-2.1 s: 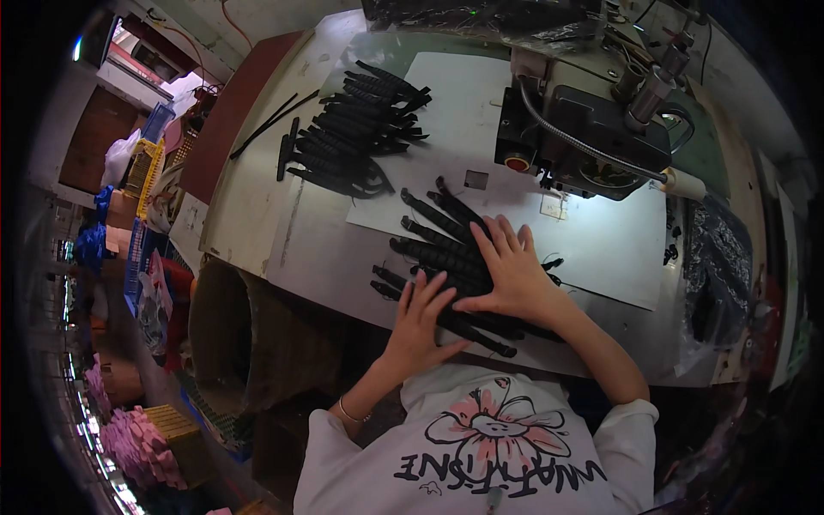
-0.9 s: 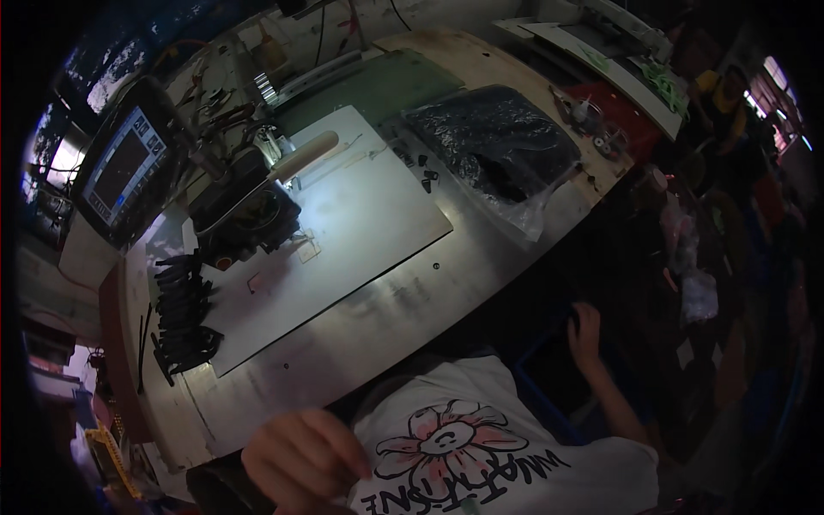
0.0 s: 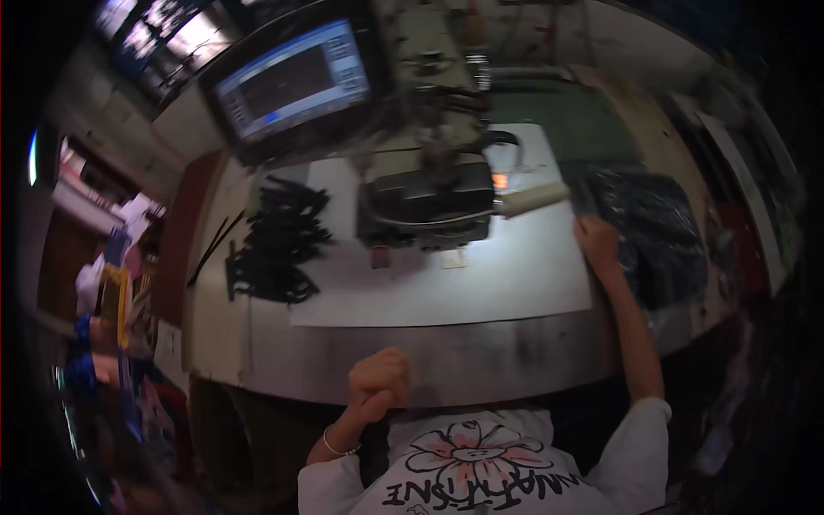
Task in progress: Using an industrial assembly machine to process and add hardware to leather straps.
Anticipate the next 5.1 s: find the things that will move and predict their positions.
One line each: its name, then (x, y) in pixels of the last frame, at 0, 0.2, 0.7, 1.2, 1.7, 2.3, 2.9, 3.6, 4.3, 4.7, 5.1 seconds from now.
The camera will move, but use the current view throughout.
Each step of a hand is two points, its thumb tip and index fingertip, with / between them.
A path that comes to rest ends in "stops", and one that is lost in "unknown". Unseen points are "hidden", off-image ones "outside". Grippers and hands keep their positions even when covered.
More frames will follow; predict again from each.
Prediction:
black strap: hidden hidden hidden hidden hidden hidden (355, 294) (367, 297) (367, 297) (358, 299) (391, 299)
small black buckle: hidden hidden hidden hidden hidden hidden (545, 240) (478, 290) (466, 305) (472, 313) (472, 309)
short black strip: (232, 264) (232, 264) (240, 256) (226, 292) (210, 296) stops
left hand: (391, 393)/(400, 400) (332, 325)/(328, 328) (240, 256)/(229, 254) (218, 266)/(205, 255) (234, 264)/(229, 259) (268, 313)/(266, 291) (344, 294)/(350, 277) (469, 287)/(475, 308) (460, 309)/(457, 318) (393, 304)/(386, 296) (421, 309)/(417, 299)
right hand: (574, 221)/(580, 223) (590, 223)/(596, 227) (599, 217)/(602, 220) (601, 226)/(604, 225) (553, 215)/(557, 206) (588, 220)/(588, 216) (545, 245)/(545, 237) (485, 300)/(482, 294) (474, 308)/(469, 306) (478, 315)/(477, 316) (457, 336)/(458, 328)

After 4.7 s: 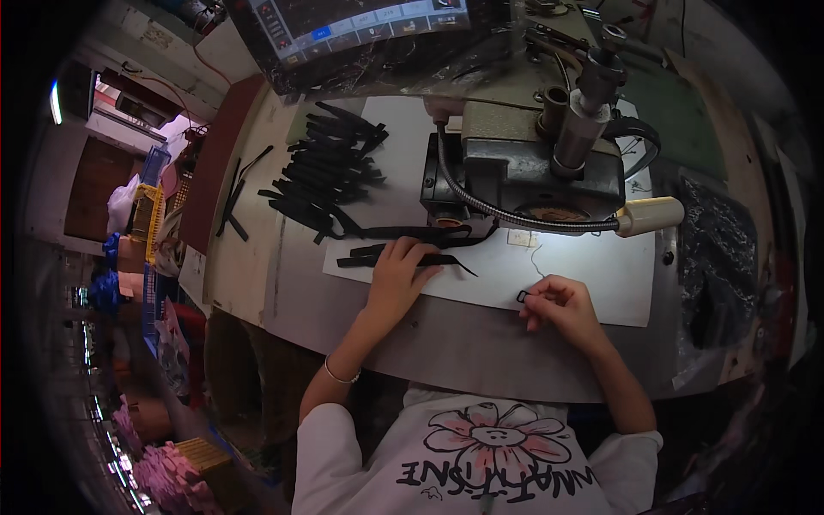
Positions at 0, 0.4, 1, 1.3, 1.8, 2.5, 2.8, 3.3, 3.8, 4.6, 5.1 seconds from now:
black strap: (402, 261) (441, 271) (454, 271) (462, 275) (462, 274) (465, 273) (464, 271) (462, 269) (463, 270) (462, 270) (463, 236)
small black buckle: (523, 296) (525, 293) (528, 288) (529, 286) (550, 270) (542, 271) (539, 273) (537, 271) (532, 275) (537, 269) (539, 228)
left hand: (438, 266)/(432, 256) (469, 280)/(466, 267) (498, 268)/(493, 263) (510, 275)/(505, 268) (526, 275)/(522, 272) (529, 276)/(526, 269) (528, 275)/(526, 270) (525, 277)/(518, 272) (525, 277)/(522, 266) (520, 277)/(522, 262) (497, 232)/(509, 225)
right hand: (529, 300)/(528, 301) (502, 319)/(506, 312) (593, 355)/(597, 349) (538, 296)/(543, 292) (552, 275)/(554, 279) (542, 283)/(550, 284) (538, 284)/(544, 284) (542, 282)/(544, 273) (542, 284)/(542, 275) (536, 273)/(538, 273) (535, 223)/(538, 226)

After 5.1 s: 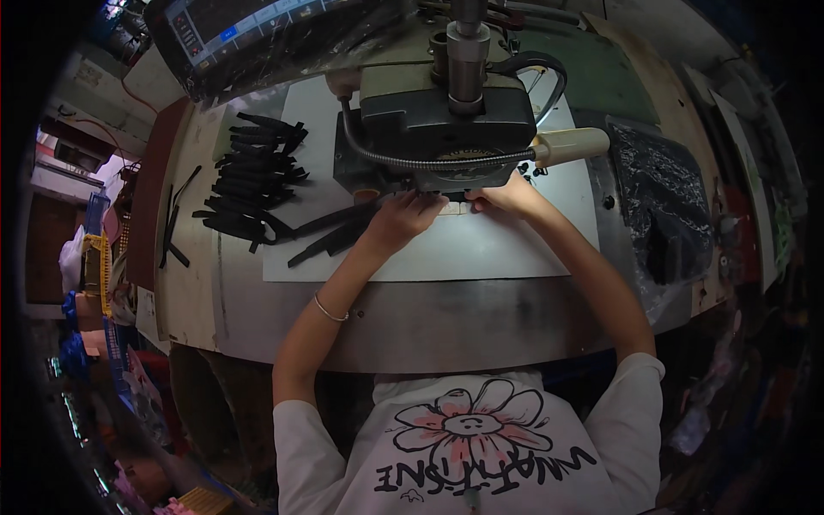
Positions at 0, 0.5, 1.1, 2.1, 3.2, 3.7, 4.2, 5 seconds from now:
black strap: (393, 216) (394, 221) (393, 220) (393, 215) (397, 214) (425, 298) hidden hidden
black strap: (337, 234) (337, 234) (337, 234) (337, 234) (337, 234) (339, 223) (422, 252) (415, 254)
small black buckle: (471, 197) hidden hidden hidden (470, 219) hidden hidden hidden
left hand: (429, 208)/(440, 199) (437, 208)/(450, 197) (433, 214)/(454, 199) (431, 229)/(457, 204) (450, 239)/(466, 243) (414, 302)/(426, 314) (335, 262)/(330, 249) (493, 217)/(488, 218)
right hand: (467, 193)/(470, 196) (465, 192)/(473, 183) (471, 201)/(473, 192) (469, 203)/(473, 193) (473, 231)/(477, 225) (331, 229)/(344, 220) (487, 240)/(494, 236) (511, 207)/(506, 209)

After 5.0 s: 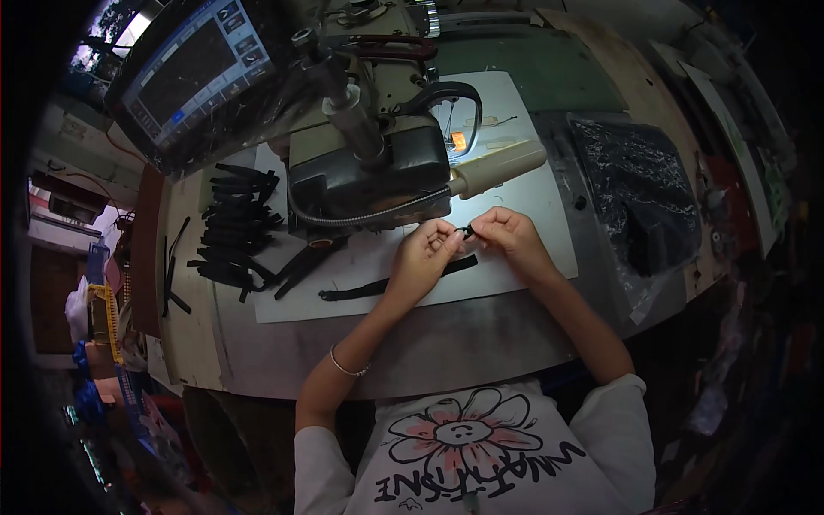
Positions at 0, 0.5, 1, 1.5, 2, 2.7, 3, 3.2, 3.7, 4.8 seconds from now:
black strap: (390, 283) (392, 282) (378, 280) (364, 282) (375, 289) (376, 286) (375, 285) (374, 286) (371, 260) (369, 252)
small black buckle: (466, 232) (466, 251) (437, 250) (435, 241) (450, 254) (452, 253) (447, 258) (447, 270) (439, 228) hidden
left hand: (460, 238)/(457, 239) (459, 248)/(453, 246) (426, 255)/(424, 253) (415, 251)/(413, 249) (439, 264)/(434, 258) (438, 263)/(432, 260) (438, 267)/(432, 255) (438, 276)/(437, 261) (410, 244)/(413, 232) (410, 236)/(422, 223)
right hand: (477, 225)/(473, 228) (474, 253)/(473, 249) (444, 266)/(446, 261) (447, 247)/(455, 245) (453, 263)/(461, 260) (454, 266)/(458, 263) (454, 267)/(453, 258) (454, 273)/(448, 267) (438, 227)/(446, 235) (439, 222)/(442, 205)

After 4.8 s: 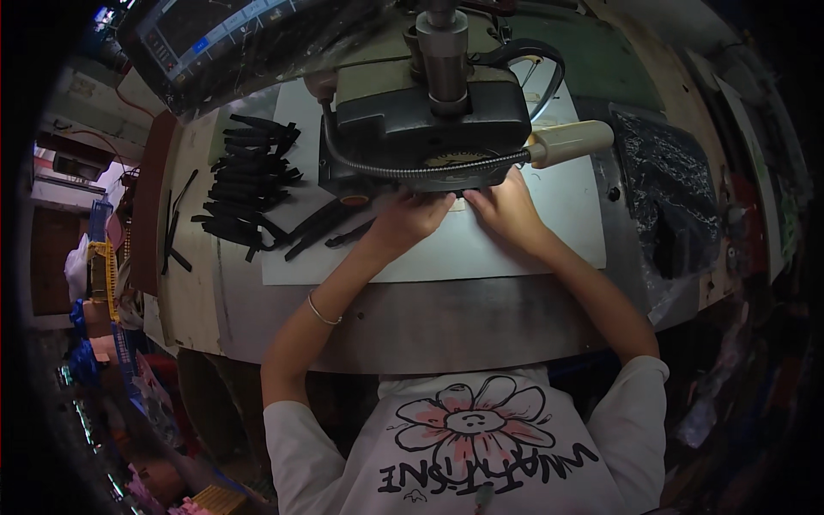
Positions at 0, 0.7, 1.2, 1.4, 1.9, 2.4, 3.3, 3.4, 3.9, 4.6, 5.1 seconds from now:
black strap: (390, 218) (388, 210) (389, 208) (389, 207) (389, 210) (387, 207) (406, 250) (405, 251) (394, 243) stops
black strap: (328, 223) (328, 223) (328, 223) (328, 223) (328, 223) (328, 223) (328, 223) (319, 225) (347, 211) (398, 225) (389, 226)
small black buckle: hidden hidden hidden hidden hidden hidden hidden hidden hidden (494, 218) (490, 273)
left hand: (437, 205)/(451, 193) (426, 213)/(445, 196) (427, 221)/(449, 199) (428, 222)/(447, 194) (428, 223)/(443, 194) (423, 223)/(444, 196) (421, 231)/(416, 223) (377, 203)/(374, 199) (379, 211)/(371, 200) (483, 226)/(477, 228) (460, 254)/(458, 250)
right hand: (469, 193)/(474, 176) (473, 202)/(477, 196) (471, 198)/(474, 193) (470, 197)/(473, 192) (471, 198)/(476, 196) (472, 200)/(473, 191) (494, 254)/(482, 247) (494, 259)/(480, 249) (532, 171)/(532, 163) (499, 210)/(489, 214) (497, 279)/(499, 277)

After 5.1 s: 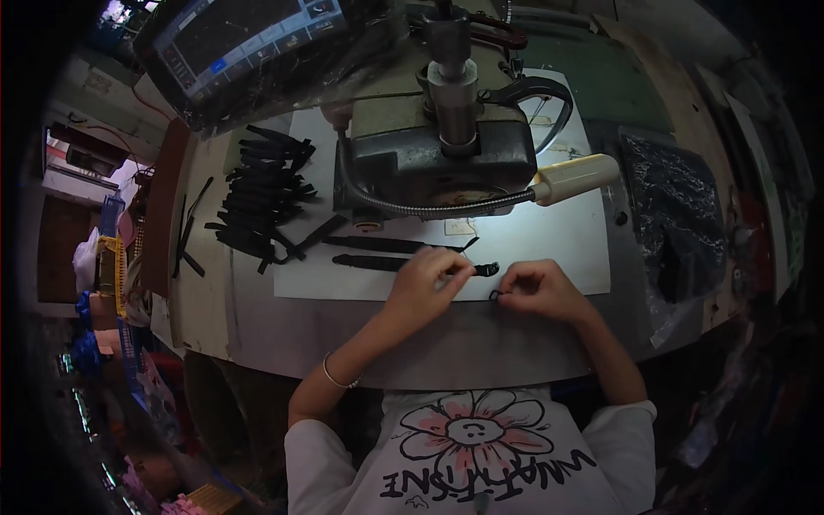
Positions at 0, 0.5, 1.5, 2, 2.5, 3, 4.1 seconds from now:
black strap: (399, 246) (398, 243) (391, 243) (387, 244) (389, 244) (392, 230) (398, 225)
small black buckle: (496, 295) (470, 255) (470, 238) (465, 253) (464, 248) (477, 216) hidden
left hand: (467, 276)/(465, 272) (463, 247)/(459, 243) (460, 246)/(457, 237) (454, 254)/(456, 240) (457, 251)/(461, 239) (445, 219)/(450, 207) (435, 238)/(461, 219)
right hand: (502, 302)/(504, 299) (478, 260)/(482, 259) (476, 250)/(478, 244) (473, 257)/(472, 248) (471, 247)/(474, 242) (477, 210)/(482, 206) (480, 217)/(484, 212)

